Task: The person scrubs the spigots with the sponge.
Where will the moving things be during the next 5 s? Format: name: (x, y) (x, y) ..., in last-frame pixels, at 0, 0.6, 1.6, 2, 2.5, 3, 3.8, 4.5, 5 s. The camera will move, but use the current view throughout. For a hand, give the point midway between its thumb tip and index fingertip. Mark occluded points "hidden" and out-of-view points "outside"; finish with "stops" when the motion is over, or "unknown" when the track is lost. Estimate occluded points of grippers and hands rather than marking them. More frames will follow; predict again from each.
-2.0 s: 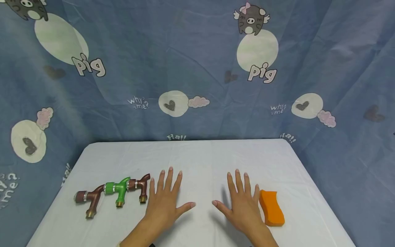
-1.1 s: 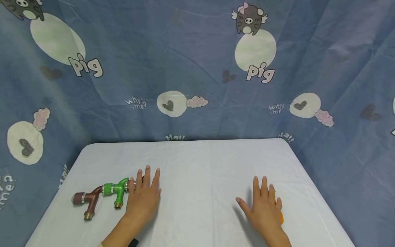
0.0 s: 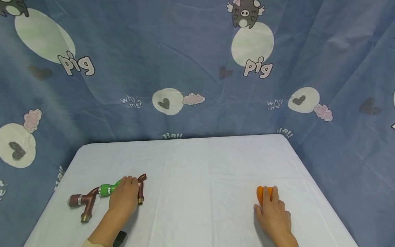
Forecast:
brown spigot: (139, 184) (140, 184) (165, 190) (182, 195) (187, 201) (192, 204) (193, 204) (191, 200) (187, 197)
orange sponge: (264, 197) (268, 196) (244, 196) (218, 200) (196, 210) (212, 200) (219, 204) (216, 204) (203, 201)
left hand: (130, 185) (131, 183) (156, 192) (174, 196) (184, 202) (186, 202) (188, 201) (186, 196) (187, 193)
right hand: (254, 196) (256, 196) (233, 192) (210, 200) (192, 213) (207, 196) (209, 194) (209, 192) (202, 196)

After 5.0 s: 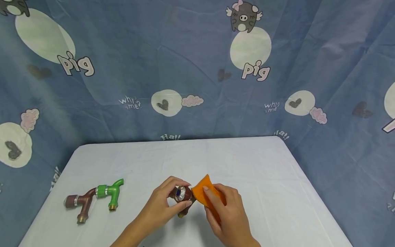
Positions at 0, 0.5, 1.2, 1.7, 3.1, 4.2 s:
orange sponge: (207, 193) (218, 187) (212, 189) stops
right hand: (201, 196) (210, 189) (205, 192) stops

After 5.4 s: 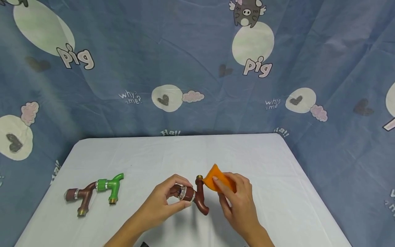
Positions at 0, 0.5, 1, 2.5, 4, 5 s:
brown spigot: (196, 196) (194, 196) (193, 189) (189, 184) (190, 186) (193, 188)
orange sponge: (218, 180) (209, 189) (218, 185) (207, 197) (209, 192) (210, 193)
left hand: (186, 193) (186, 191) (180, 186) (177, 181) (177, 183) (182, 185)
right hand: (210, 185) (203, 193) (212, 186) (205, 196) stops

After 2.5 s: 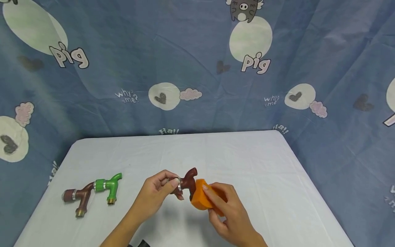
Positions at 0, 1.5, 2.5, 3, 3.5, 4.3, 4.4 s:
left hand: (174, 180) (175, 183) (180, 185) (177, 182) (178, 184) stops

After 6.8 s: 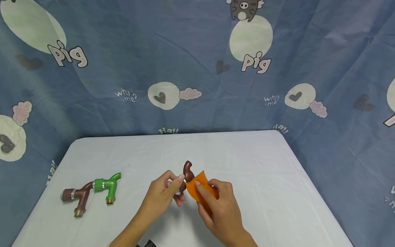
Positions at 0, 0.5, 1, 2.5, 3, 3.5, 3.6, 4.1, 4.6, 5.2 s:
brown spigot: (188, 177) (188, 177) (188, 178) (190, 176) (192, 178) (194, 184) (194, 185) (196, 192) stops
orange sponge: (201, 189) (206, 186) (203, 191) (209, 186) (215, 183) (217, 183) (216, 183) (218, 183) (209, 188) (217, 184)
left hand: (177, 180) (178, 180) (178, 180) (180, 179) (181, 179) (183, 184) (183, 185) (185, 191) (187, 190) (185, 187)
right hand: (193, 191) (198, 191) (195, 195) (203, 188) (208, 182) (210, 183) (209, 184) (211, 184) (202, 192) (209, 188)

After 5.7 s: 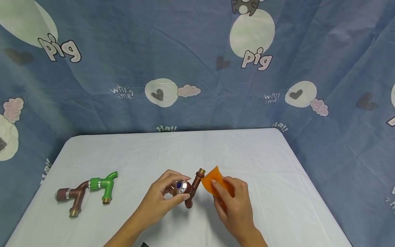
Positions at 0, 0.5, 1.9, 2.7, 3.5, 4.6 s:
orange sponge: (215, 184) (211, 185) (209, 189) (207, 193) (213, 192) (208, 199)
right hand: (209, 188) (204, 190) (200, 193) (202, 194) (206, 189) (201, 197)

